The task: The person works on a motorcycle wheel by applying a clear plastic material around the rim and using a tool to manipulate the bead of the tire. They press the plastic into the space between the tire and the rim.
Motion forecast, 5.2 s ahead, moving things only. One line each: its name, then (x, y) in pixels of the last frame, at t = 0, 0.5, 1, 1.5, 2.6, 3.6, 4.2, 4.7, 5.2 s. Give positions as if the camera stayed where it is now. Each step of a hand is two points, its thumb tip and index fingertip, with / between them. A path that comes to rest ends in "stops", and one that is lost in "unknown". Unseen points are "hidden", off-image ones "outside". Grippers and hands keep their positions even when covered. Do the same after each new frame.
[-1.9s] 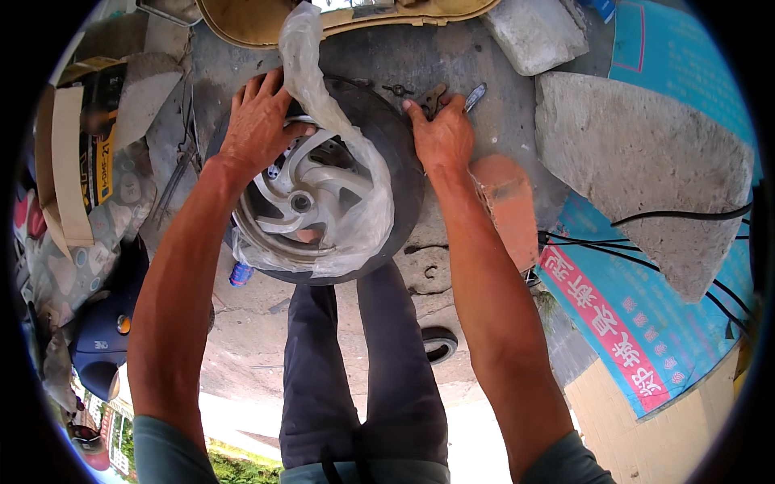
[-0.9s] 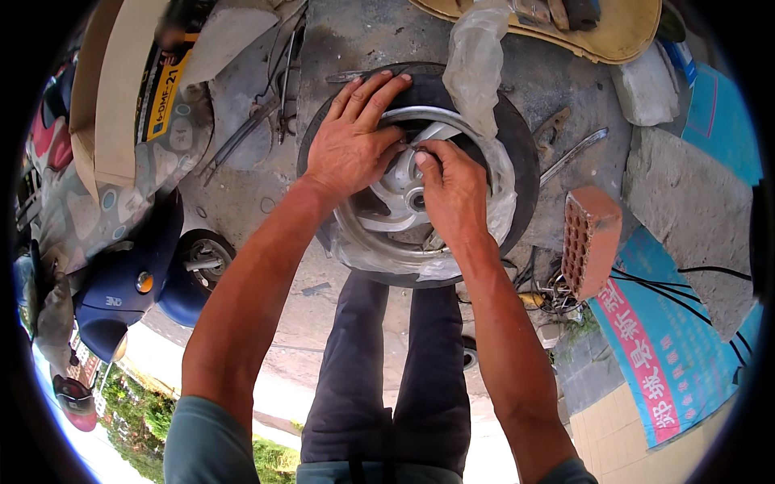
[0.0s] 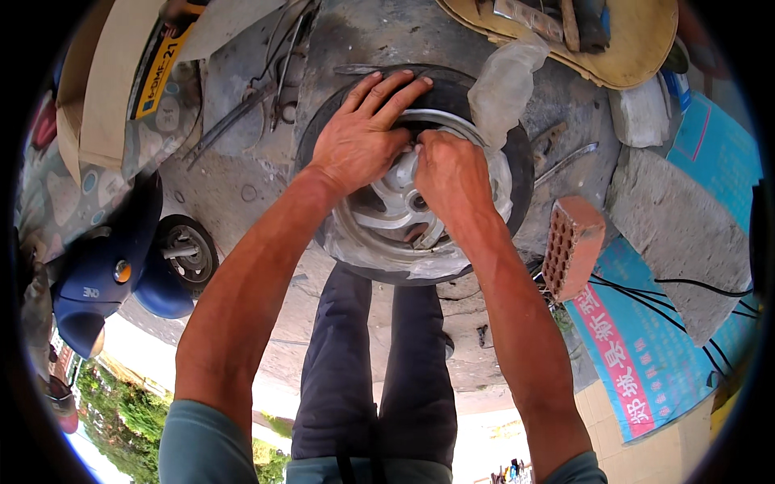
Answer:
left hand: (400, 149)/(403, 141) (400, 146)/(403, 141) (392, 142)/(396, 128) (396, 139)/(394, 132) (395, 135)/(395, 128) (390, 139)/(390, 133) (398, 138)/(395, 132) (394, 137)/(399, 127) (380, 202)/(363, 179)

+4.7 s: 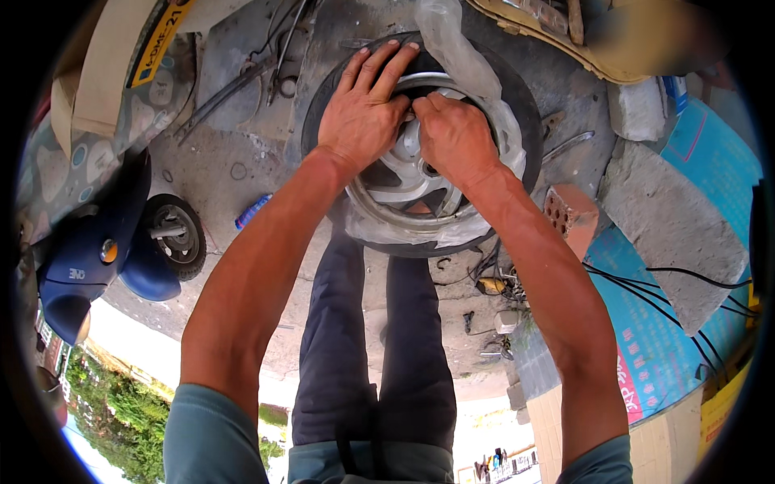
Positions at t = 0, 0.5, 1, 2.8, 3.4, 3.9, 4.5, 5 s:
clear plastic sheet: (509, 131) (509, 131) (506, 157) (499, 153) (501, 159) (504, 150) (501, 153) (505, 161)
left hand: (397, 113)/(403, 103) (381, 176)/(365, 152) (366, 220)/(358, 244) (399, 260)/(388, 270) (409, 252)/(392, 267) (407, 269)/(405, 265) (403, 231)/(416, 248) (426, 290)/(426, 286)
right hand: (426, 127)/(424, 116) (427, 116)/(429, 110) (373, 130)/(367, 124) (365, 140)/(358, 131) (367, 125)/(363, 119) stops

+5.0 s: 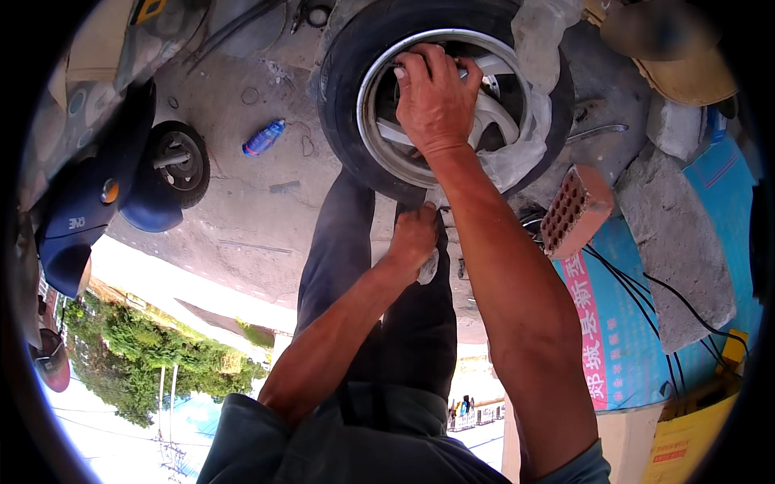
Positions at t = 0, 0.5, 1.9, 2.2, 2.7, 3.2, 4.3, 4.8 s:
clear plastic sheet: (535, 127) (536, 128) (522, 139) (520, 147) (540, 139) (523, 143) (535, 143) (535, 143)
small dark metal valve tool: hidden hidden hidden (573, 124) hidden hidden (556, 102) (568, 111)
left hand: (434, 235)/(434, 232) (432, 183)/(432, 201) (411, 160)/(398, 131) (526, 114)/(529, 96) (512, 134)/(545, 116) (487, 67)/(537, 27) (470, 55)/(510, 5) (395, 25)/outside
right hand: (402, 69)/(404, 60) (401, 67)/(404, 57) (438, 82)/(442, 72) (576, 140)/(573, 131) (520, 134)/(561, 112) (556, 105)/(541, 103) (564, 115)/(570, 108) (566, 119)/(573, 114)

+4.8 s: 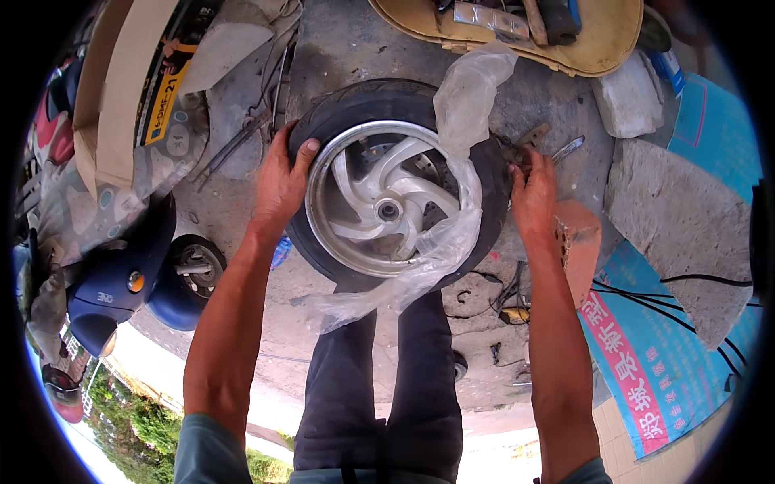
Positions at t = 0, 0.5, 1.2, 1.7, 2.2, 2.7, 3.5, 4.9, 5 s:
small dark metal valve tool: (513, 155) (498, 144) (391, 157) (385, 155) (382, 156) (384, 157) hidden hidden hidden
left hand: (319, 137)/(288, 115) (317, 140)/(286, 130) (331, 139)/(297, 131) (332, 139)/(298, 131) (348, 158)/(302, 112) (366, 157)/(317, 101) (351, 156)/(302, 107) stops
right hand: (516, 163)/(522, 155) (499, 152)/(503, 140) (399, 162)/(405, 157) (393, 160)/(398, 153) (391, 161)/(394, 155) (391, 160)/(394, 157) (379, 165)/(379, 160) stops

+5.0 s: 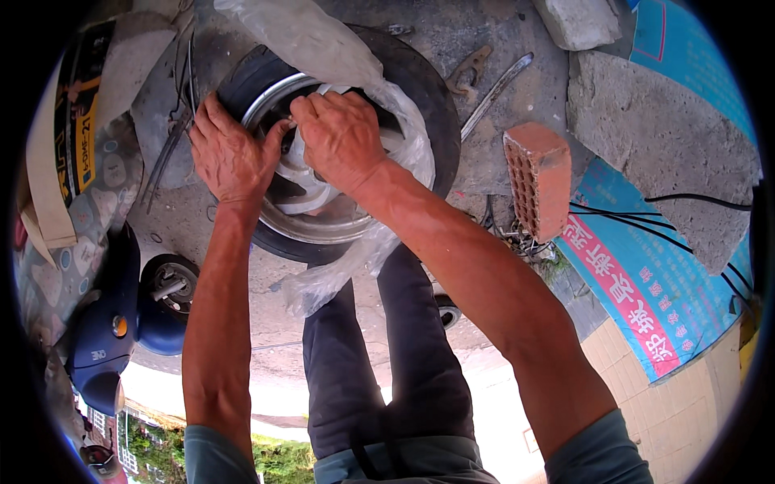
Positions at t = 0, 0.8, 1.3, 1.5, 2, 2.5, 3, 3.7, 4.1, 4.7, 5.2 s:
motorcycle wheel with black tire and silver rim: (338, 148) (339, 147) (342, 147) (335, 147) (328, 150) (322, 151) (325, 155) (324, 159) (332, 152) (333, 152) (349, 134)
clear plastic sheet: (412, 136) (412, 136) (412, 136) (412, 136) (405, 150) (403, 161) (401, 152) (403, 161) (407, 141) (430, 109) (435, 120)
small dark metal valve tool: hidden hidden (296, 118) (300, 107) (472, 115) (480, 127) stops
left hand: (279, 122)/(212, 90) (281, 122)/(213, 91) (284, 121)/(214, 91) (287, 122)/(213, 91) (369, 238)/(371, 220) (353, 239)/(355, 235) (421, 204)/(388, 209) (385, 239)/(371, 218) (383, 278)/(385, 266) (363, 223)/(369, 173) (399, 157)/(441, 112)

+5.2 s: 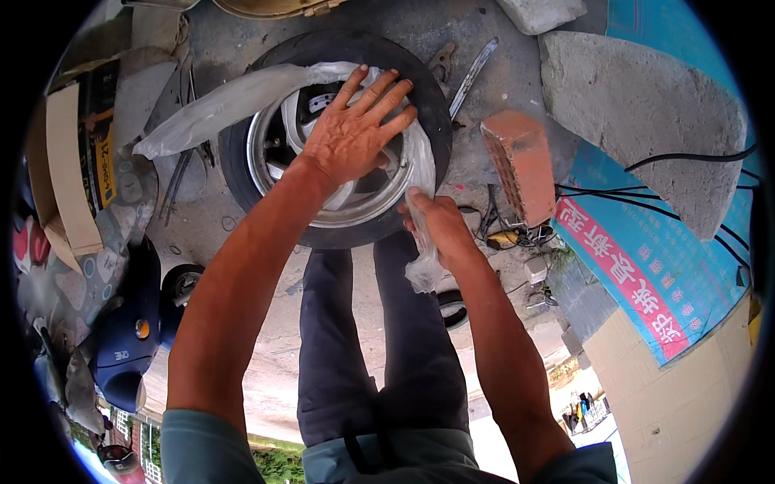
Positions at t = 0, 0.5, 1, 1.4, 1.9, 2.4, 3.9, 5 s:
motorcycle wheel with black tire and silver rim: (337, 140) (332, 136) (325, 130) (320, 130) (323, 131) (315, 128) (313, 168) (313, 161)
clear plastic sheet: (409, 119) (387, 115) (355, 135) (355, 129) (369, 131) (336, 76) (286, 149) (280, 139)
left hand: (382, 156)/(412, 111) (366, 108)/(389, 59) (401, 115)/(430, 78) (391, 116)/(426, 79) (395, 110)/(428, 63) (398, 139)/(360, 127) (329, 106)/(317, 129) (331, 104)/(323, 133)
right hand: (422, 182)/(413, 209) (396, 156)/(383, 176) (403, 125)/(372, 126) (359, 140)/(354, 140) (385, 146)/(367, 153) (379, 171)/(443, 144) (367, 59)/(374, 72) (372, 62)/(377, 73)

